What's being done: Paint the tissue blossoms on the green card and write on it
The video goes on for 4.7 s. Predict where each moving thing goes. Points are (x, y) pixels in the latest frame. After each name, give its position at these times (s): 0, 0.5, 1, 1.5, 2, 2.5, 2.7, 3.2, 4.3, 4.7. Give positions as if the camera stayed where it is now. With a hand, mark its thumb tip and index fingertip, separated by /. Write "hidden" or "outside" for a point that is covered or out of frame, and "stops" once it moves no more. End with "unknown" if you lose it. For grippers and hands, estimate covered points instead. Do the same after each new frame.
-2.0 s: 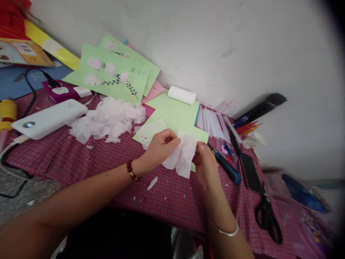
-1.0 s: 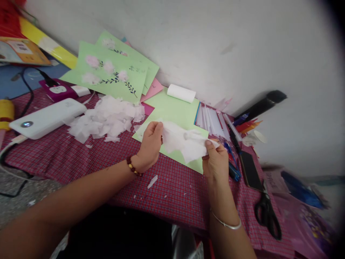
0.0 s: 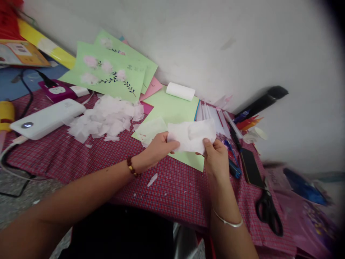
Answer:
white tissue sheet: (191, 135) (191, 134) (201, 139) (195, 155) (188, 149) (178, 155) (180, 152) (178, 151) (182, 158) (180, 163)
left hand: (180, 145)/(180, 143) (171, 136)/(174, 130) (174, 127)/(174, 160) (186, 149)/(179, 148) (182, 144)/(176, 146) (176, 144)/(176, 143) (178, 144)/(177, 143) (172, 143)/(175, 139) (184, 147)/(182, 146) (185, 145)/(180, 150)
right hand: (204, 139)/(203, 140) (214, 136)/(215, 139) (213, 145)/(213, 141) (207, 150)/(210, 150) (203, 156)/(203, 153) (178, 157)/(185, 153) (184, 150)/(185, 154) (190, 149)/(190, 153) (189, 146)/(188, 151) (187, 149)/(185, 155)

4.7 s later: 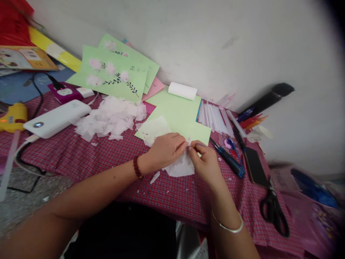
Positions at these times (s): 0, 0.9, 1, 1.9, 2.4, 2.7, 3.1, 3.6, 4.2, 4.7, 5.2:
white tissue sheet: (182, 161) (180, 150) (180, 151) (196, 151) (200, 149) (203, 145) (212, 130) (204, 124) (205, 111) (201, 117) (202, 116)
left hand: (186, 143)/(182, 148) (179, 129)/(176, 138) (183, 129)/(178, 139) (198, 126)/(188, 133) (209, 125)/(197, 135) (212, 133)/(204, 133) (216, 116)/(204, 121) (207, 104)/(199, 112) (203, 108)/(201, 113) (202, 106)/(196, 110) (197, 114)/(196, 116)
right hand: (189, 147)/(187, 153) (198, 140)/(199, 144) (197, 140)/(198, 145) (212, 135)/(210, 140) (219, 134)/(215, 139) (221, 131)/(218, 137) (227, 114)/(225, 123) (214, 107)/(213, 111) (210, 109)/(209, 112) (204, 113)/(204, 117) (205, 112)/(205, 114)

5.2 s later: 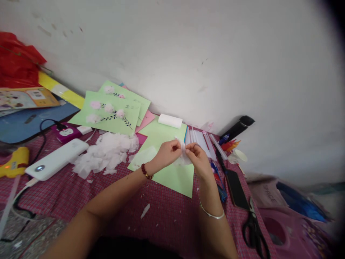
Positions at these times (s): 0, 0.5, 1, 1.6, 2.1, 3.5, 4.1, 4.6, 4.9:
white tissue sheet: (183, 153) (184, 156) (181, 153) (184, 156) (184, 161) (184, 153) (183, 152) (185, 159) (183, 159)
left hand: (179, 151)/(178, 153) (181, 154)/(179, 155) (181, 145)/(177, 153) (181, 151)/(179, 156) (183, 150)/(182, 149) (180, 149)/(180, 147) (181, 144)/(180, 150) (181, 150)/(177, 155) (181, 150)/(178, 151)
right hand: (185, 150)/(186, 150) (184, 149)/(186, 153) (183, 148)/(185, 151) (187, 147)/(187, 149) (184, 149)/(182, 152) (190, 145)/(191, 148) (191, 145)/(192, 147) (186, 148)/(185, 150) (185, 149)/(185, 151)

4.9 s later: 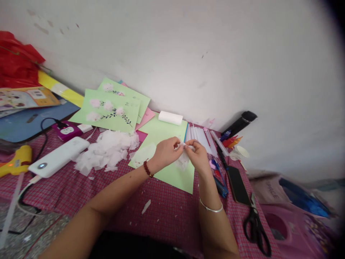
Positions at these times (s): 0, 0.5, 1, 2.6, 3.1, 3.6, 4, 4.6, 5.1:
white tissue sheet: (183, 156) (183, 152) (183, 156) hidden (184, 151) (187, 154) (189, 149) (187, 143) (187, 143)
left hand: (182, 146)/(179, 148) (178, 144)/(176, 148) (183, 146)/(180, 147) (174, 136)/(173, 140) (182, 154)/(180, 146) (183, 147)/(180, 143) (188, 155)/(178, 160) (184, 148)/(180, 153) (183, 147)/(181, 146)

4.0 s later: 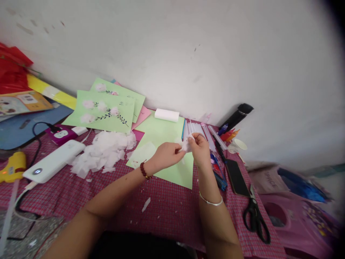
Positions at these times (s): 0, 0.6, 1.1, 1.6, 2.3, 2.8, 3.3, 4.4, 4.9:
white tissue sheet: (186, 145) (183, 139) (184, 140) (182, 141) (185, 141) (183, 142) (183, 142) (181, 150) (183, 147)
left hand: (185, 151)/(175, 156) (181, 144)/(177, 150) (179, 144)/(178, 143) (178, 144)/(177, 146) (178, 146)/(178, 149) (175, 144)/(176, 144) (175, 142)/(174, 144) (179, 145)/(177, 149) (180, 143)/(179, 145)
right hand: (189, 138)/(190, 139) (184, 140)/(186, 130) (182, 142)/(185, 132) (180, 144)/(182, 133) (184, 140)/(186, 135) (184, 141)/(184, 135) (184, 142)/(183, 135) (186, 150)/(177, 141) (187, 142)/(186, 143)

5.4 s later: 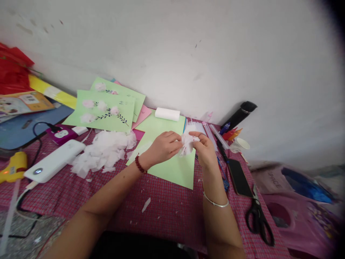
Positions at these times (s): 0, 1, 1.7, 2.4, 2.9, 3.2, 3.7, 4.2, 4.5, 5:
white tissue sheet: (187, 142) (185, 138) (185, 143) (183, 143) (183, 142) (182, 144) (181, 146) (181, 145) (180, 148) (180, 149)
left hand: (180, 147)/(181, 148) (178, 145)/(178, 147) (176, 145)/(177, 147) (181, 146)/(178, 143) (178, 144)/(174, 147) (176, 143)/(172, 147) (174, 144)/(178, 145) (175, 144)/(174, 145) (175, 144)/(173, 146) (173, 145)/(177, 145)
right hand: (193, 144)/(190, 134) (185, 140)/(186, 134) (185, 142)/(186, 132) (186, 141)/(187, 133) (180, 143)/(184, 131) (182, 142)/(185, 131) (182, 142)/(184, 132) (183, 144)/(183, 132) (180, 144)/(181, 133) (184, 145)/(182, 134)

